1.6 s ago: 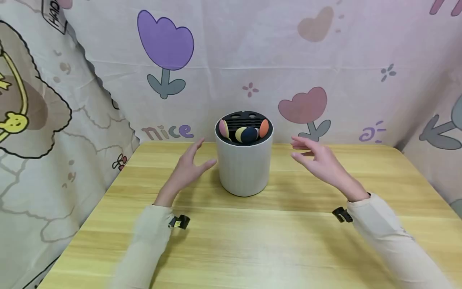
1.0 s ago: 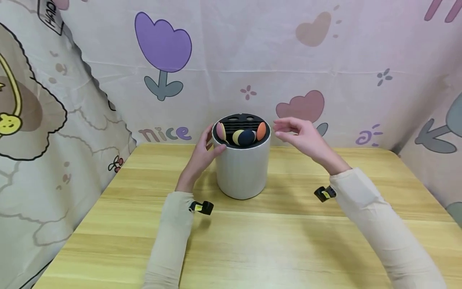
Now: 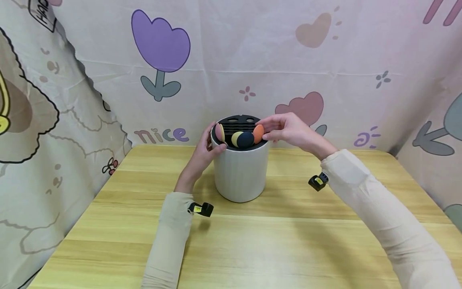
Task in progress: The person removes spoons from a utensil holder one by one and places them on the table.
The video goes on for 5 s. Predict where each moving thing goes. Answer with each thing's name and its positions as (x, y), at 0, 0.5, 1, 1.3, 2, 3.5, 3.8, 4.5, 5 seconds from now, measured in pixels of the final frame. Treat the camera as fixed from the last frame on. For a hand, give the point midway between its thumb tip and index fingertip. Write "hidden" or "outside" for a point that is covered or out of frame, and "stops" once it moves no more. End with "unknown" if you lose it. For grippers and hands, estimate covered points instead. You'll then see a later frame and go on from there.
orange spoon: (258, 133) (258, 133) (259, 128) (262, 121) (274, 98) (287, 134) (285, 149) (281, 172) (279, 184)
right hand: (256, 131) (258, 133) (258, 126) (261, 116) (277, 87) (283, 121) (281, 136) (276, 159) (273, 169)

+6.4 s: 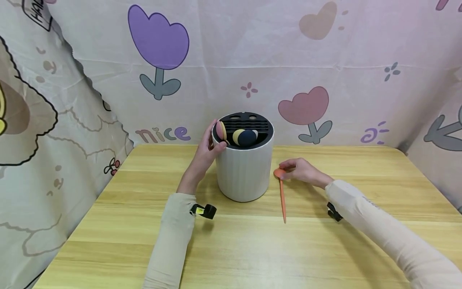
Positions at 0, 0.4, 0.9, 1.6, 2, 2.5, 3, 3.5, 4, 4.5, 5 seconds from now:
right hand: (277, 173) (276, 172) (284, 155) (281, 137) (274, 126) (256, 124) (250, 126) (250, 130) (251, 136) (252, 136) (252, 132)

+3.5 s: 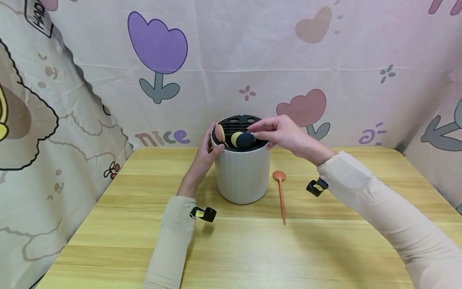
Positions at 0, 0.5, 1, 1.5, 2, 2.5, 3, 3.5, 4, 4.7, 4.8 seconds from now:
white spoon: (253, 136) (253, 135) (253, 134) (251, 132) (253, 127) (255, 118) (258, 109) (269, 96) (279, 88) (278, 110) (278, 114)
right hand: (248, 133) (249, 139) (250, 138) (250, 135) (253, 126) (256, 113) (261, 102) (274, 85) (288, 69) (280, 89) (279, 96)

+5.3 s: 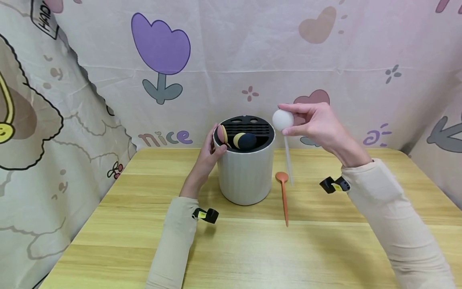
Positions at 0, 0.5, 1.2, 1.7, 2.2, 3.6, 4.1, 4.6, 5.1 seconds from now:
white spoon: (285, 133) (285, 153) (288, 167) (291, 178) (294, 183) (296, 184) (297, 186) stops
right hand: (277, 119) (276, 136) (280, 152) (283, 163) (287, 168) (289, 173) stops

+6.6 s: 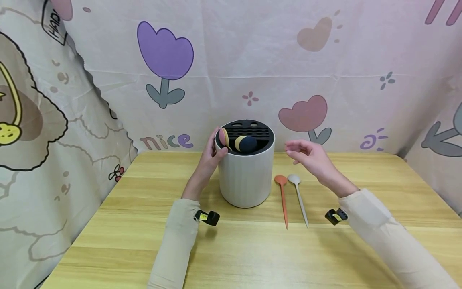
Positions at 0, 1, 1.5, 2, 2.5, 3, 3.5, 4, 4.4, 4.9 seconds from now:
dark blue spoon: (248, 144) (248, 144) (248, 144) (249, 144) (256, 141) (259, 138) (262, 134) (265, 126) (268, 115) (277, 99)
right hand: (283, 149) (256, 144) (247, 144) (250, 145) (255, 142) (259, 137) (262, 133) (265, 124) (268, 111) (281, 89)

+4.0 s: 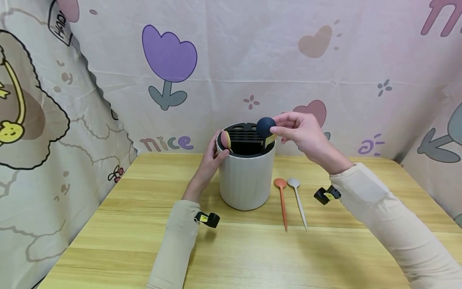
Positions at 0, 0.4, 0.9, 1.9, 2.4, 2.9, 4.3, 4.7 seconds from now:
dark blue spoon: (266, 129) (269, 118) (277, 103) (280, 142) (282, 161) (283, 168) (302, 179) (305, 182)
right hand: (267, 126) (271, 114) (284, 93) (283, 131) (284, 144) (282, 156) (298, 165) (302, 167)

